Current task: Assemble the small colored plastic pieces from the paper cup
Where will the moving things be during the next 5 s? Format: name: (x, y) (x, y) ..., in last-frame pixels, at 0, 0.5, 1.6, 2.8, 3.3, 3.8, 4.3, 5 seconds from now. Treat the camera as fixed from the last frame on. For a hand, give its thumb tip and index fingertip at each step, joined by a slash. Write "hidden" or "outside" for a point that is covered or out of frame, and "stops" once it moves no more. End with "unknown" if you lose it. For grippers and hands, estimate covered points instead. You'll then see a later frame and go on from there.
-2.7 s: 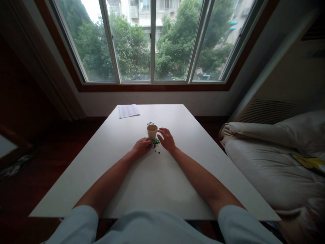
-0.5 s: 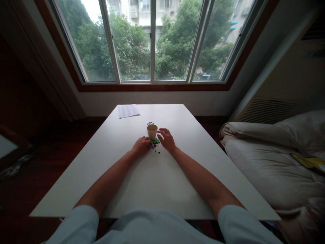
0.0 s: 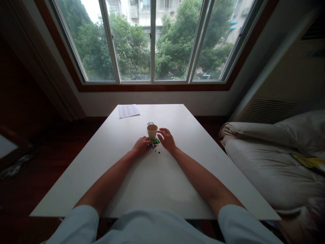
left hand: (151, 146)/(152, 146) (151, 146)/(152, 146) (149, 143)/(152, 144) (149, 140)/(152, 129) (149, 141)/(151, 139) (152, 146)/(154, 143) stops
right hand: (159, 135)/(157, 132) (159, 135)/(157, 132) (159, 135)/(157, 132) (159, 134)/(157, 132) (159, 137)/(159, 135) (157, 141)/(157, 140) stops

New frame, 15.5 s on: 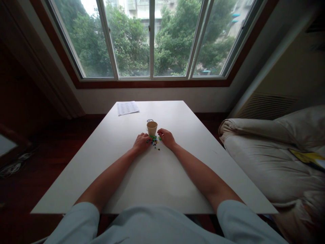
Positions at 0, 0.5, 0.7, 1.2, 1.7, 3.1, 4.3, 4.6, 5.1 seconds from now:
left hand: (151, 141)/(152, 141) (151, 142)/(153, 141) (151, 142)/(153, 141) (151, 142)/(153, 141) (151, 142)/(153, 141) (159, 151)/(162, 150) (157, 150)/(158, 150) (156, 148)/(157, 148) (154, 145)/(155, 146)
right hand: (161, 134)/(158, 134) (161, 135)/(157, 135) (160, 134)/(157, 134) (160, 131)/(158, 128) (160, 131)/(158, 126) (160, 137)/(158, 136) (159, 137)/(159, 139) stops

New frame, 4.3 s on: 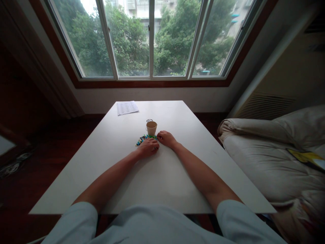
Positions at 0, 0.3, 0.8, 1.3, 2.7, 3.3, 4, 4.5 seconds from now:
left hand: (157, 149)/(158, 150) (156, 148)/(157, 148) (153, 145)/(154, 145) stops

